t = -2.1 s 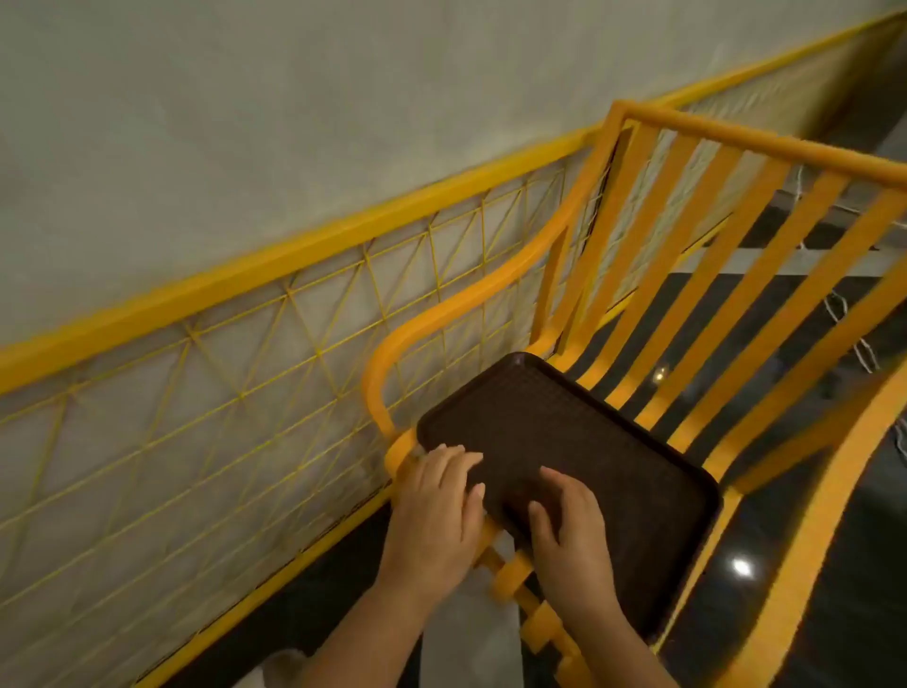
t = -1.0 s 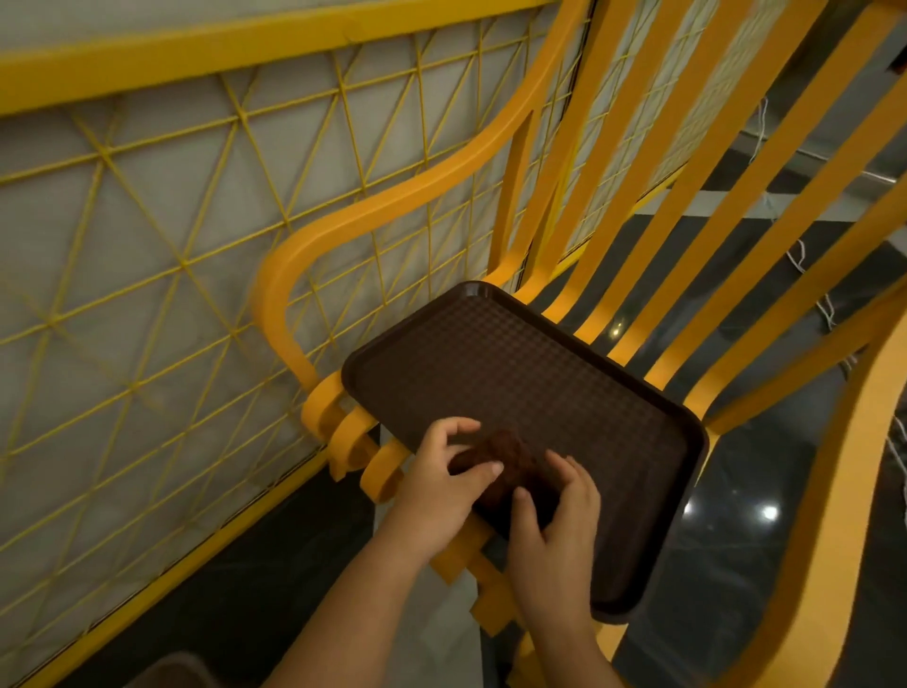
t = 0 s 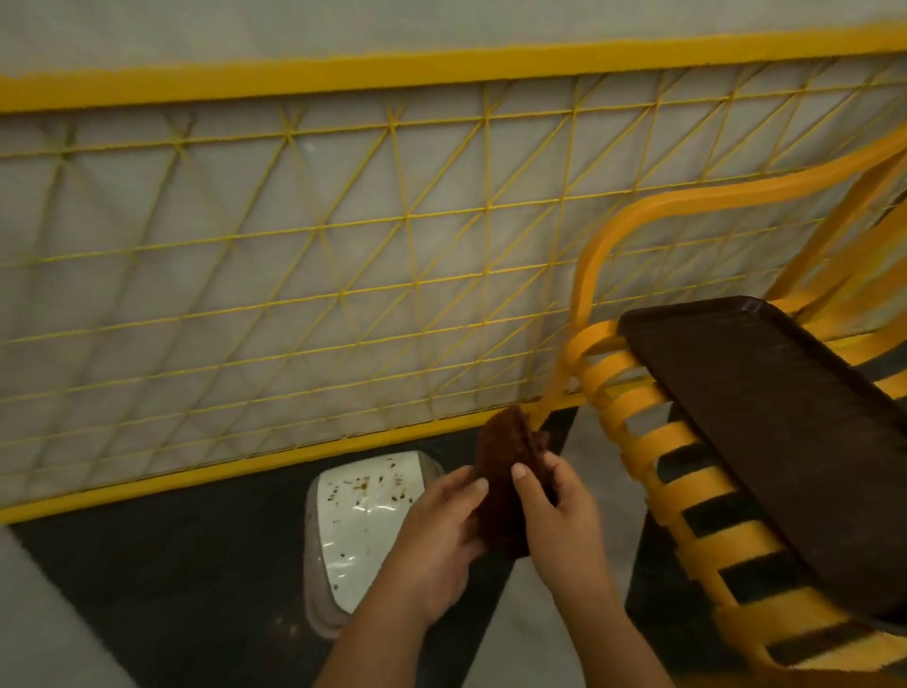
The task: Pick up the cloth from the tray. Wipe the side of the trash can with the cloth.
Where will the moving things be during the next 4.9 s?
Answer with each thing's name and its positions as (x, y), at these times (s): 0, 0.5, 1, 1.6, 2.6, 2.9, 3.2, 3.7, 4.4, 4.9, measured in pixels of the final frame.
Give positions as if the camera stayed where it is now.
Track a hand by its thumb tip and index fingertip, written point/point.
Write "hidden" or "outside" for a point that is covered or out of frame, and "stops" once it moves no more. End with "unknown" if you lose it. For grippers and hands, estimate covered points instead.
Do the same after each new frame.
dark brown cloth: (506, 479) (438, 680) (461, 663) (467, 633) (453, 640) (444, 652) (425, 660) (462, 630) (431, 648) (442, 649)
left hand: (488, 485)/(488, 468) (426, 687)/(415, 637) (448, 680)/(442, 644) (385, 640)/(378, 628) (399, 622)/(382, 611) (398, 620)/(383, 611) (403, 618)/(393, 610) (403, 621)/(385, 612) (394, 620)/(377, 607) (397, 622)/(381, 602)
right hand: (518, 461)/(513, 448) (432, 633)/(431, 622) (459, 609)/(469, 601) (469, 583)/(484, 560) (457, 591)/(459, 591) (442, 602)/(445, 599) (419, 610)/(424, 607) (472, 583)/(476, 577) (440, 607)/(439, 590) (448, 604)/(442, 598)

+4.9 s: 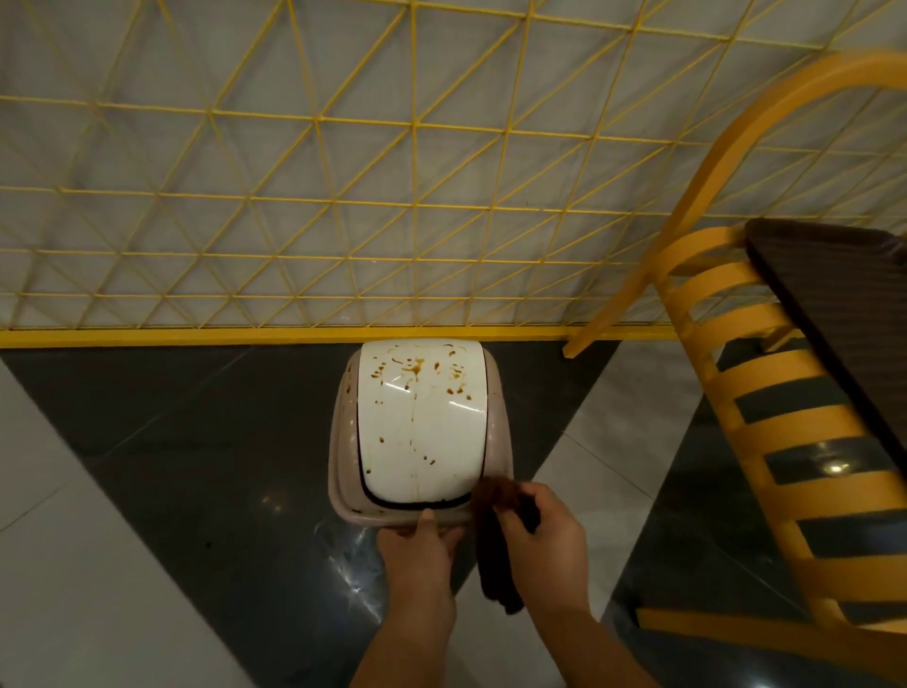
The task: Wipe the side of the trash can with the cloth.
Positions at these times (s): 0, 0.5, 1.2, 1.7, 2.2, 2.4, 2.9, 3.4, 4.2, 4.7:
dark brown cloth: (493, 540) (475, 546) (485, 448) (483, 453) (476, 482) (469, 549) (477, 514) (469, 541) (445, 565) (480, 518)
small beige trash can with white swing lid: (421, 433) (407, 435) (398, 441) (397, 442) (398, 439) stops
left hand: (434, 506)/(414, 485) (454, 513)/(436, 500) (428, 524)/(391, 509) (430, 523)/(393, 508) (430, 524)/(400, 506) (433, 520)/(407, 502) (435, 524)/(400, 505) (429, 524)/(400, 509) (427, 528)/(406, 516) (424, 524)/(394, 509)
right hand: (500, 498)/(498, 490) (477, 518)/(471, 503) (492, 423)/(491, 400) (493, 426)/(491, 403) (491, 452)/(492, 431) (484, 515)/(481, 498) (501, 478)/(495, 476) (489, 505)/(491, 509) (448, 544)/(458, 549) (500, 484)/(503, 488)

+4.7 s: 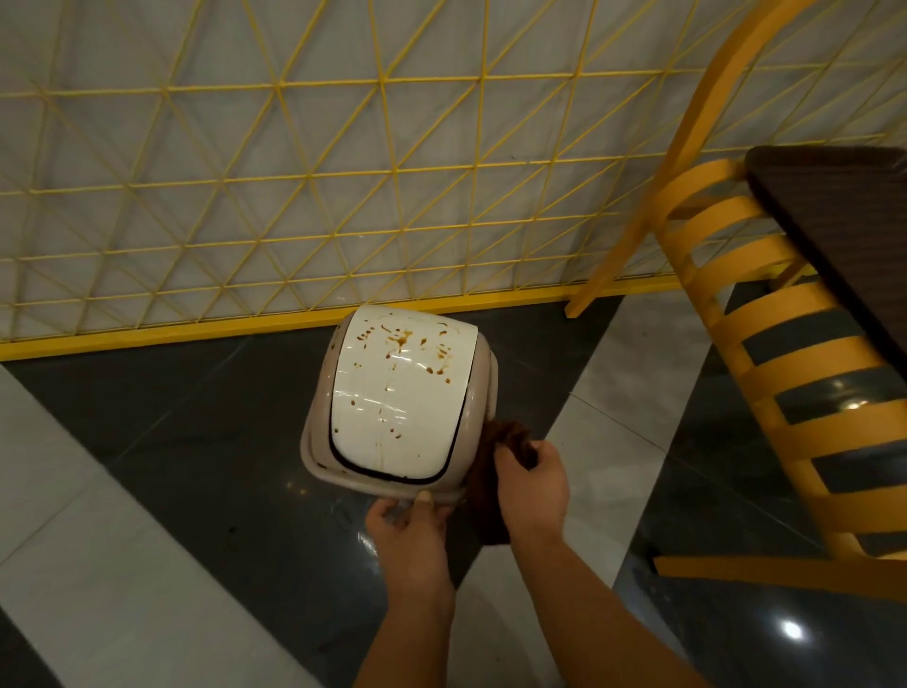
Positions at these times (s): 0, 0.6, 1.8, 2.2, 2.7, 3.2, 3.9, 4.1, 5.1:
dark brown cloth: (488, 479) (461, 506) (458, 432) (453, 475) (458, 500) (479, 487) (416, 538) (460, 488) (456, 531)
small beige trash can with white swing lid: (400, 403) (391, 403) (389, 405) (389, 402) (386, 410) (383, 417) (381, 414) (379, 416) (382, 427)
left hand: (432, 490)/(402, 479) (428, 501)/(414, 490) (434, 500)/(411, 493) (434, 501)/(414, 491) (415, 508)/(390, 505) (374, 521)/(354, 511) (374, 518)/(357, 510) (375, 519)/(359, 509) (375, 536)/(376, 516)
right hand: (506, 445)/(509, 448) (477, 459)/(480, 465) (466, 397)/(470, 386) (464, 435)/(468, 422) (467, 456)/(466, 446) (484, 440)/(489, 443) (425, 490)/(433, 501) (472, 439)/(480, 447) (463, 477)/(461, 487)

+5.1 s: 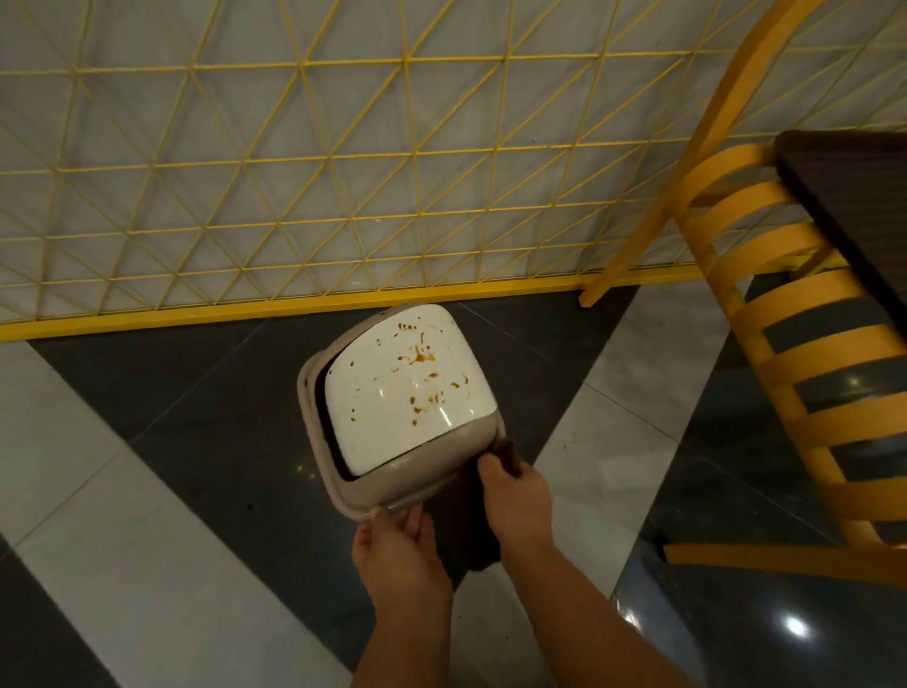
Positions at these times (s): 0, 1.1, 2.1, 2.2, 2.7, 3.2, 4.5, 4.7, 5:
dark brown cloth: (472, 511) (482, 476) (484, 477) (487, 486) (490, 491) (517, 518) (485, 498) stops
left hand: (392, 513)/(392, 495) (434, 488)/(404, 471) (448, 486)/(419, 464) (445, 489)/(413, 466) (441, 484)/(414, 459) (410, 505)/(405, 488) (442, 500)/(403, 486) (442, 494)/(406, 481) (437, 494)/(404, 480)
right hand: (479, 459)/(477, 469) (498, 426)/(501, 412) (507, 433)/(507, 412) (509, 442)/(506, 424) (508, 448)/(502, 433) (534, 479)/(538, 462) (490, 459)/(479, 448) (493, 450)/(480, 439) (490, 459)/(477, 445)

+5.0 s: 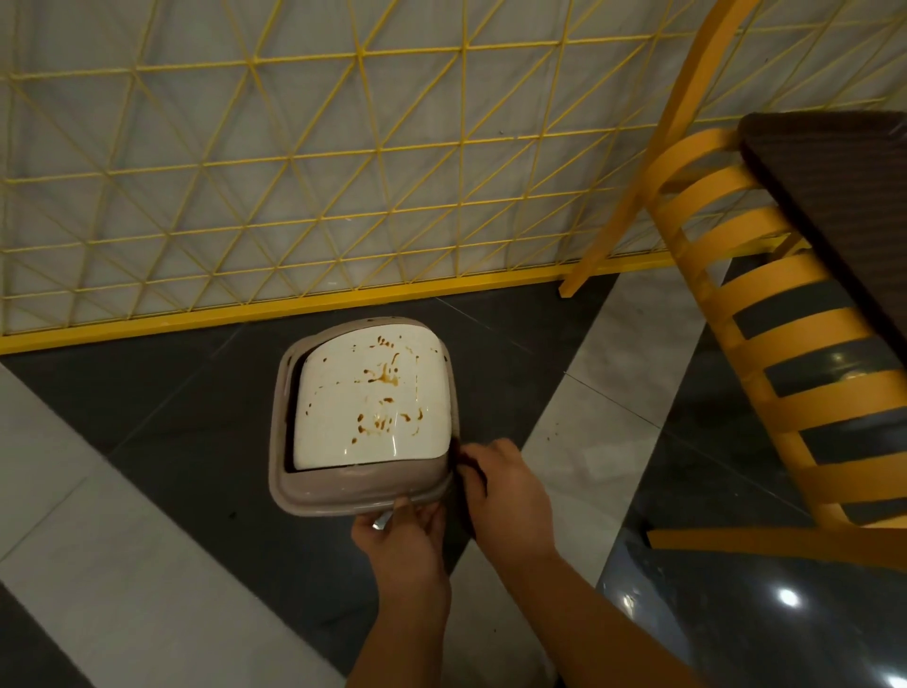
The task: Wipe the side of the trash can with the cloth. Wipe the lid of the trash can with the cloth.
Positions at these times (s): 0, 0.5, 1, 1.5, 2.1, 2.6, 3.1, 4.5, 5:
dark brown cloth: (462, 491) (480, 509) (434, 487) (418, 481) (438, 504) (440, 477) (446, 446) (428, 532) (437, 480)
small beige trash can with white swing lid: (364, 414) (367, 423) (363, 420) (357, 423) (357, 426) (358, 424) (358, 423) (356, 415) (344, 415)
left hand: (413, 496)/(380, 484) (362, 507)/(299, 499) (415, 472)/(356, 435) (394, 466)/(316, 429) (401, 471)/(279, 417) (403, 471)/(291, 417) (407, 473)/(303, 413) (410, 466)/(304, 411) (377, 465)/(266, 395)
right hand: (465, 458)/(453, 445) (489, 462)/(491, 437) (436, 468)/(428, 438) (424, 461)/(417, 433) (447, 458)/(442, 437) (449, 438)/(450, 421) (457, 411)/(454, 402) (436, 501)/(436, 485) (436, 439)/(434, 433)

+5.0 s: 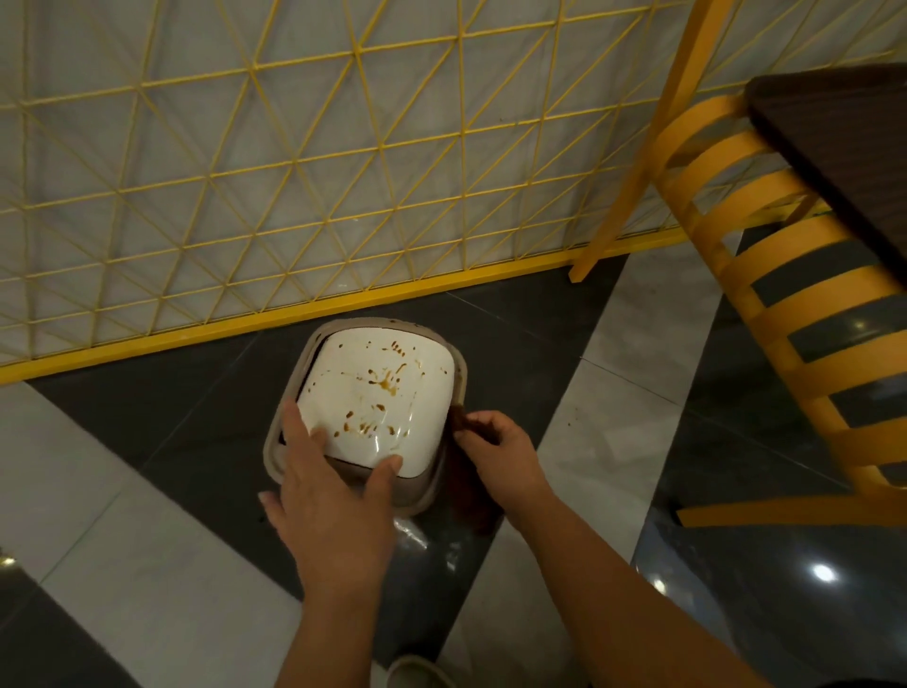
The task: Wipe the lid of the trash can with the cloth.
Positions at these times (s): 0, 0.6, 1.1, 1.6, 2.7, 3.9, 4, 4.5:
dark brown cloth: (462, 471) (443, 494) (444, 472) (456, 453) (420, 496) (363, 474) (364, 463) (379, 413)
small beige trash can with white swing lid: (367, 411) (354, 426) (353, 418) (352, 415) stops
left hand: (403, 458)/(290, 395) (394, 484)/(291, 419) (395, 478)/(298, 414) (397, 477)/(300, 415) (396, 472)/(312, 415) (372, 475)/(308, 417) (382, 473)/(310, 414) (389, 474)/(308, 415)
right hand: (458, 430)/(456, 425) (453, 438)/(455, 425) (453, 429)/(452, 418) (460, 406)/(457, 398) (422, 458)/(419, 444) (378, 505)/(359, 477) (385, 475)/(365, 451) (390, 420)/(375, 399)

